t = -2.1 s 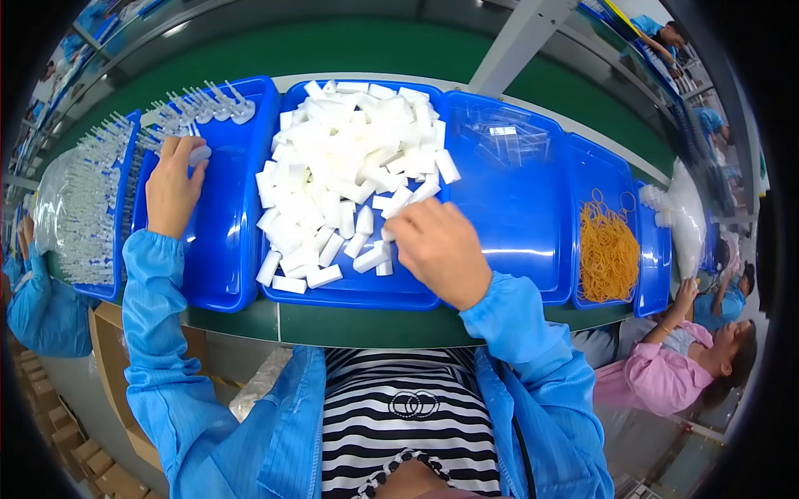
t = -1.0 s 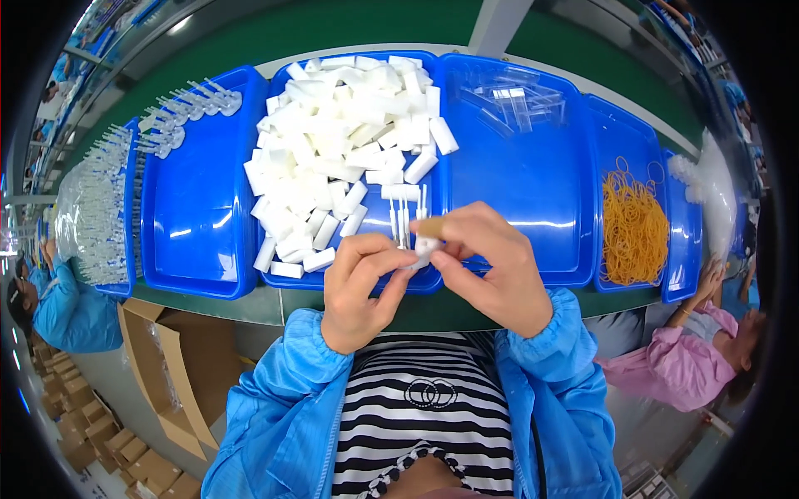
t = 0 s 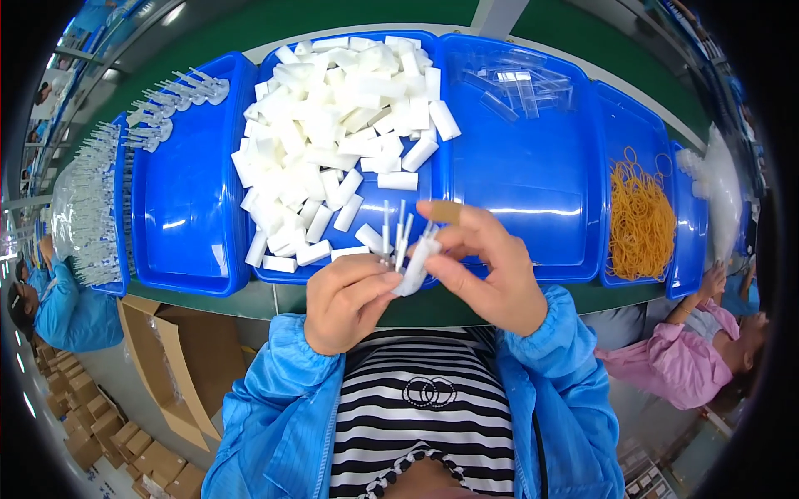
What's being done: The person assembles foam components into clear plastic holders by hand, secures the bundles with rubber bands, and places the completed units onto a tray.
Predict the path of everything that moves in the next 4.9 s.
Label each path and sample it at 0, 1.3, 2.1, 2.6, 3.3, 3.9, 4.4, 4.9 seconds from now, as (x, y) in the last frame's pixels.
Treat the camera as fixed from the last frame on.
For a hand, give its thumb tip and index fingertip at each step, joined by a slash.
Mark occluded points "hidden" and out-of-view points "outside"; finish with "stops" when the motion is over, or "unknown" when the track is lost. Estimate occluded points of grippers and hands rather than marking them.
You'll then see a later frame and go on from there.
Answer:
clear plastic pronged holder: (399, 253) (398, 259) (345, 244) (350, 246) (379, 254) (334, 244) (349, 239) (339, 226)
white foam piece: (417, 266) (417, 261) (361, 240) (364, 241) hidden hidden hidden hidden
white foam piece: hidden (428, 211) (352, 234) (351, 236) hidden hidden hidden hidden
white foam piece: (398, 181) (398, 181) (382, 195) (400, 187) (386, 269) (329, 237) (337, 235) hidden
white foam piece: (419, 153) (419, 153) (419, 153) (419, 153) (419, 153) (403, 180) (386, 207) hidden
left hand: (397, 285)/(397, 272) (391, 300)/(409, 288) (353, 268)/(340, 262) (355, 279)/(365, 269) (385, 288)/(370, 276) (344, 269)/(325, 263) (360, 269)/(360, 257) (346, 250)/(352, 236)
right hand: (433, 262)/(426, 212) (437, 203)/(433, 181) (405, 198)/(386, 182) (407, 192)/(392, 172) (395, 270)/(386, 253) (391, 190)/(380, 177) (384, 236)/(379, 175) (384, 262)/(378, 228)

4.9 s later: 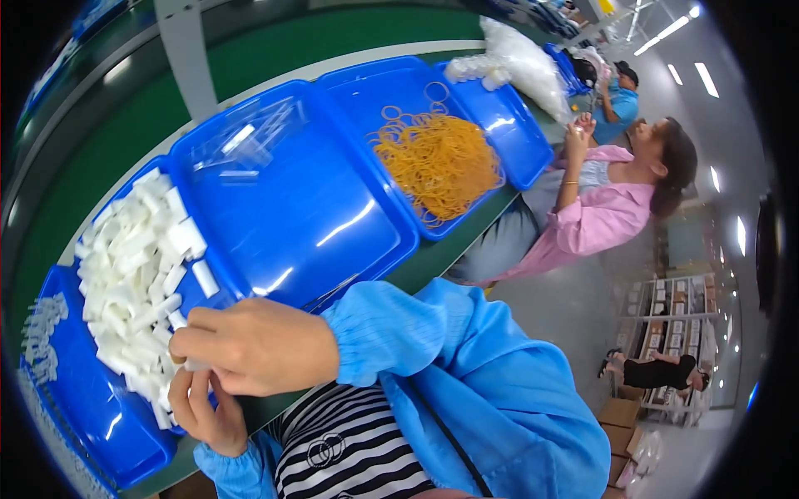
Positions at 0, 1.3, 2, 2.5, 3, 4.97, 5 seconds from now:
clear plastic pronged holder: (191, 361) (236, 345) (216, 357) (208, 366) (238, 359) (241, 341) (243, 339)
white foam piece: hidden (237, 340) (222, 348) (211, 360) (249, 356) hidden hidden
white foam piece: (205, 278) (205, 278) (205, 285) (207, 309) (211, 336) hidden hidden
left hand: (211, 373)/(201, 363) (261, 380)/(257, 360) (242, 376)/(220, 383) (235, 384)/(214, 386) (262, 396)/(257, 379) (265, 363)/(221, 339) (266, 362)/(224, 338)
right hand: (219, 374)/(193, 355) (244, 329)/(224, 321) (224, 276)/(199, 274) (215, 296)/(193, 293) (207, 329)/(192, 315) (274, 342)/(259, 335) (275, 342)/(260, 335)

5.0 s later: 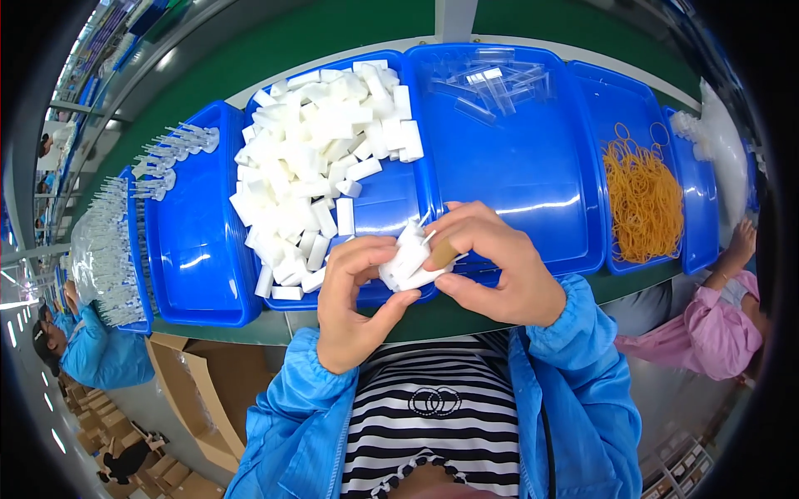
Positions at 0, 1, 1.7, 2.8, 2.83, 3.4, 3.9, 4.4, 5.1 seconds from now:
clear plastic pronged holder: (411, 261) (426, 252) (429, 257) (427, 260) (427, 260) (428, 265) (426, 263) stops
clear plastic tube: hidden hidden (480, 226) (461, 253) (460, 253) (458, 251) (447, 256) (438, 263) (438, 270)
left hand: (415, 293)/(391, 250) (424, 274)/(418, 243) (438, 280)/(428, 252) (432, 276)/(430, 254) (431, 275)/(430, 255) (436, 276)/(434, 263) (434, 283)/(431, 256) (428, 281)/(426, 249) (427, 296)/(408, 248)
right hand: (445, 281)/(438, 267) (486, 164)/(477, 149) (472, 238)/(470, 193) (459, 262)/(472, 235) (459, 264)/(471, 238) (457, 266)/(469, 240) (460, 263)/(459, 228) (469, 242)/(470, 210) (454, 273)/(463, 231)

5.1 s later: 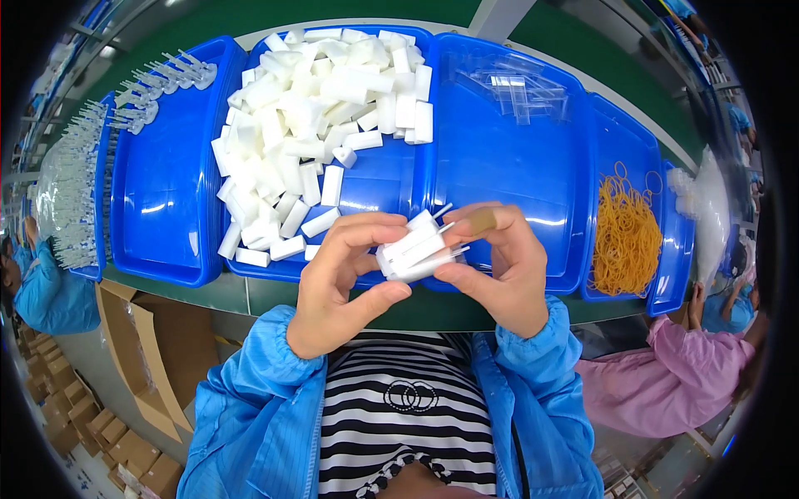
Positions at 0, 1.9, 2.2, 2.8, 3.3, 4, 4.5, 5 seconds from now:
clear plastic pronged holder: (413, 248) (414, 241) (411, 239) (405, 241) (404, 244) (410, 245) (421, 264) (407, 254)
clear plastic tube: hidden (460, 244) (461, 244) (444, 245) (449, 254) (436, 244) (433, 271) (414, 266)
left hand: (408, 287)/(398, 233) (413, 266)/(414, 238) (410, 262)/(409, 234) (414, 257)/(405, 231) (408, 258)/(406, 239) (406, 271)/(411, 234) (402, 299)/(399, 253) (396, 282)/(398, 244)
right hand: (442, 268)/(459, 228) (478, 241)/(490, 193) (468, 250)/(476, 209) (453, 256)/(462, 216) (446, 265)/(456, 231) (455, 242)/(448, 209) (464, 259)/(468, 226) (435, 280)/(441, 252)

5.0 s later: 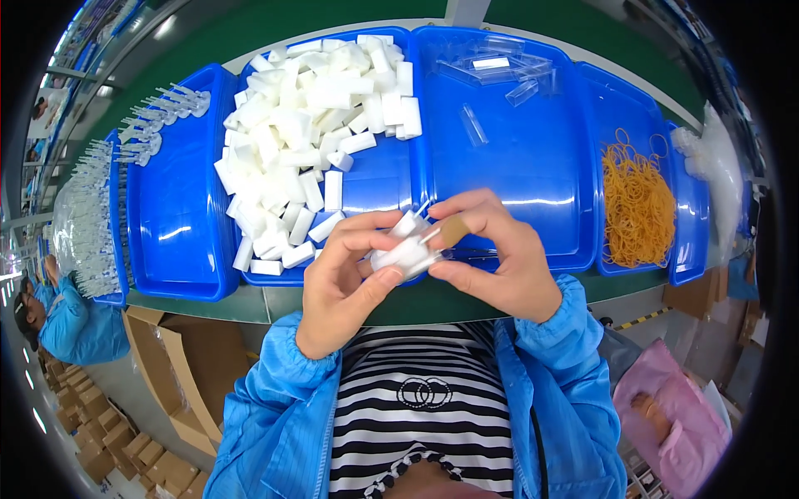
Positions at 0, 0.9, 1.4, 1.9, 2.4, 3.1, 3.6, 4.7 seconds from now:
clear plastic pronged holder: (407, 247) (401, 237) (404, 240) (407, 245) (414, 245) (428, 242) (426, 251) (366, 213)
clear plastic tube: (473, 125) (500, 158) (456, 233) (451, 245) (433, 253) (436, 250) hidden hidden
left hand: (400, 276)/(397, 239) (402, 260)/(400, 234) (410, 263)/(409, 235) (415, 254)/(416, 237) (424, 268)/(421, 241) (407, 275)/(404, 242) (414, 279)/(409, 239) (338, 214)/(354, 193)
right hand: (438, 270)/(440, 241) (475, 178)/(479, 151) (434, 247)/(448, 223) (426, 253)/(450, 231) (432, 247)/(447, 228) (466, 235)/(478, 206) (439, 279)/(451, 237) (453, 154)/(461, 138)

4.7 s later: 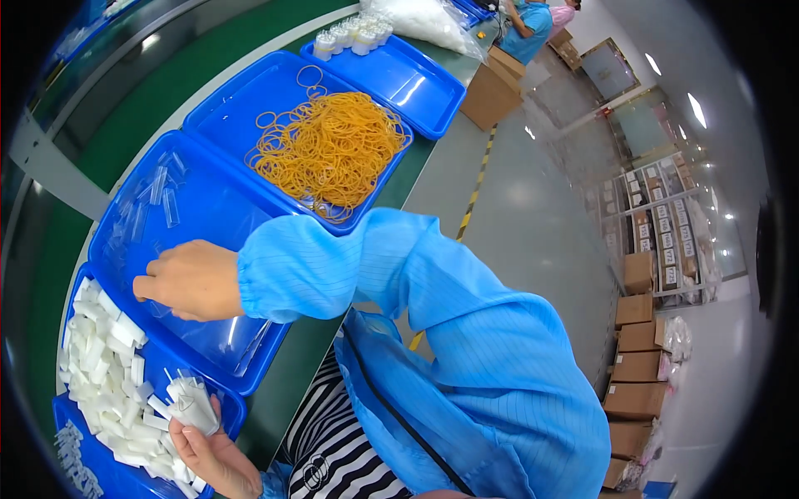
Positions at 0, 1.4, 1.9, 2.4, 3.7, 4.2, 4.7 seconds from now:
clear plastic pronged holder: (191, 405) (220, 400) (217, 400) (213, 397) (214, 394) (203, 402) (203, 398)
clear plastic tube: hidden (230, 359) (230, 361) (227, 364) (224, 390) hidden hidden
clear plastic tube: hidden (148, 300) (148, 300) (148, 300) hidden (188, 308) (179, 380)
left hand: (181, 427)/(175, 402) (234, 399)/(216, 390) (231, 401)/(214, 391) (230, 404)/(203, 389) (215, 410)/(206, 390) (217, 412)/(198, 398) (222, 407)/(200, 395)
right hand: (177, 316)/(168, 303) (223, 375)/(214, 346) (223, 378)/(213, 351) (223, 368)/(208, 345) (180, 248)/(156, 261) (205, 293)/(177, 294) (194, 352)/(178, 307)

